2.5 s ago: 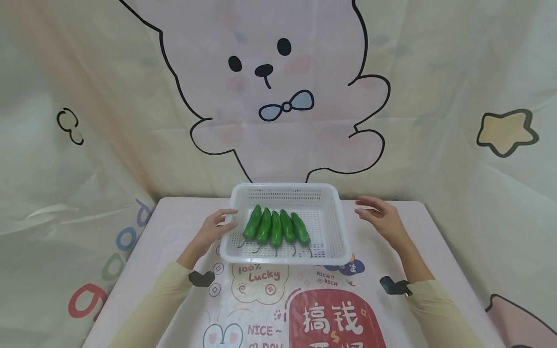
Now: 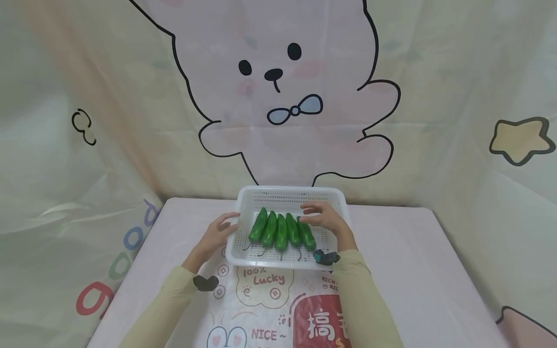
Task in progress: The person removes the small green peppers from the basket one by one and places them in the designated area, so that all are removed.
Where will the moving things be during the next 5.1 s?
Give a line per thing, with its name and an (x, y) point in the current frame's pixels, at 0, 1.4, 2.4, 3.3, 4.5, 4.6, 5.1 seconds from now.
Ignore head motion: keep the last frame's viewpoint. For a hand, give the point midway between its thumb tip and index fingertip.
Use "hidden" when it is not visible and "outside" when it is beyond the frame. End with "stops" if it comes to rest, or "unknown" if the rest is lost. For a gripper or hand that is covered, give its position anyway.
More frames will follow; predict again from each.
small green pepper: (307, 235) (306, 234) (303, 226) (298, 218) (307, 212) (308, 212) (325, 211)
right hand: (305, 214) (304, 222) (302, 215) (299, 204) (310, 195) (312, 196) (329, 195)

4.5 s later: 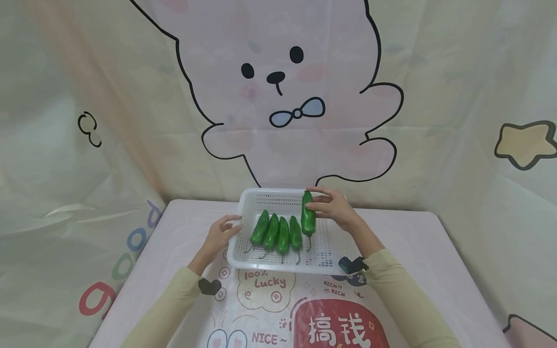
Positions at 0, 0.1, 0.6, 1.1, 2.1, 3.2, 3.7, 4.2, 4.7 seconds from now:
small green pepper: (308, 215) (310, 215) (327, 214) (346, 216) (380, 218) (371, 232) (367, 235) stops
right hand: (312, 198) (313, 199) (331, 198) (352, 201) (387, 204) (374, 218) (370, 222) (369, 224) (374, 223)

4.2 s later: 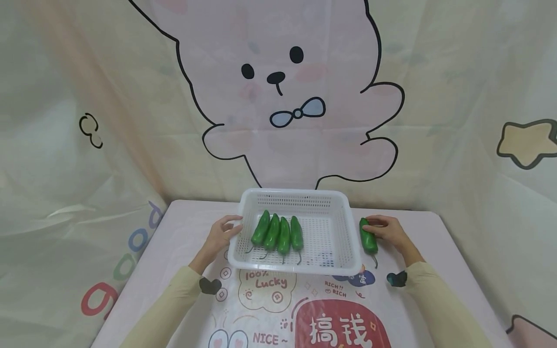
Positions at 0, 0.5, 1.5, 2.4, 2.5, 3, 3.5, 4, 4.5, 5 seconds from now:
right hand: (371, 224) (375, 223) (379, 208) (357, 200) (355, 199) (343, 195) (327, 195) (314, 196) (303, 202) (302, 208)

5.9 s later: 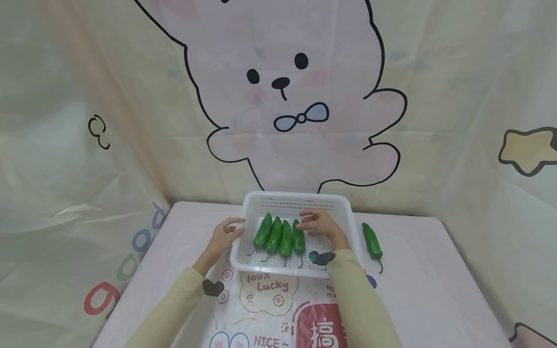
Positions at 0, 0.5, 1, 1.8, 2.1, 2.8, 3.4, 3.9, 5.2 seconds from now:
small green pepper: (298, 237) (298, 237) (298, 237) (298, 237) (299, 238) (299, 235) (300, 232) (299, 223) (305, 213)
right hand: (302, 222) (300, 224) (300, 226) (301, 227) (301, 226) (301, 224) (301, 221) (303, 211) (311, 199)

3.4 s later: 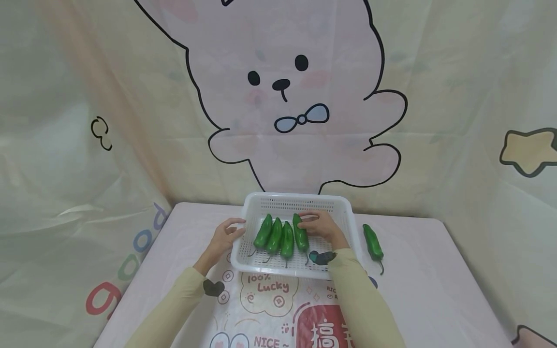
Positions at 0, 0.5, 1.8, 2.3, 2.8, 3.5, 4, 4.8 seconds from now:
small green pepper: (300, 233) (299, 224) (305, 213) (314, 215) (335, 217) (366, 221) (381, 227) (391, 236)
right hand: (302, 222) (304, 212) (312, 200) (320, 201) (342, 203) (375, 207) (390, 214) (396, 224)

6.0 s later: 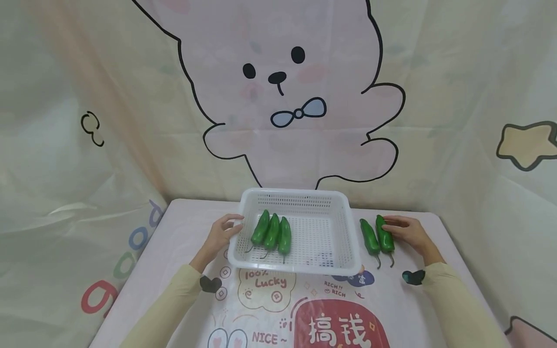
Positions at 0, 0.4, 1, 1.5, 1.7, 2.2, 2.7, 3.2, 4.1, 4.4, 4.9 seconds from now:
right hand: (389, 224) (388, 225) (392, 225) (396, 222) (395, 220) (386, 216) (374, 209) (359, 199) (335, 197) (330, 198) (319, 198)

